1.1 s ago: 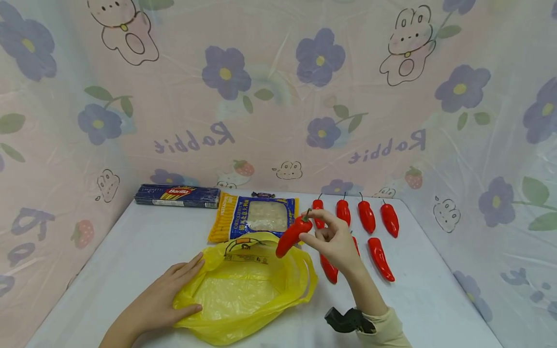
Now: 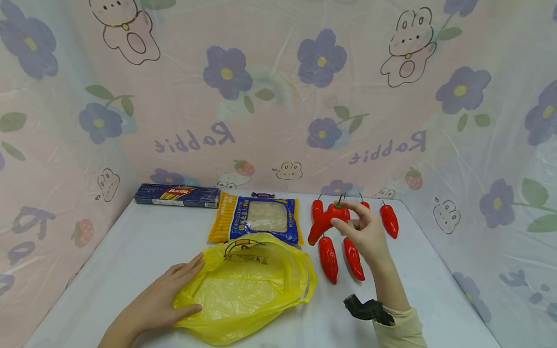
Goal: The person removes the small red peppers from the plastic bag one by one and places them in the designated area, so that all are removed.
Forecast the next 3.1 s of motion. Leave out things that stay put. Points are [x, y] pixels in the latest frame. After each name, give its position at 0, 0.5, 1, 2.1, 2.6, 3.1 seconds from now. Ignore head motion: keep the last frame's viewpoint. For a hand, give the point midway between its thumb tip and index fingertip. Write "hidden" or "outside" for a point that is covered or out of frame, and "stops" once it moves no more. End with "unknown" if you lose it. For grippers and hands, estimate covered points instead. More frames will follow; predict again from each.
small red pepper: [325, 222] [345, 221] [373, 230] [402, 254] [407, 264] [409, 264]
right hand: [339, 213] [360, 210] [388, 218] [413, 238] [411, 244] [411, 245]

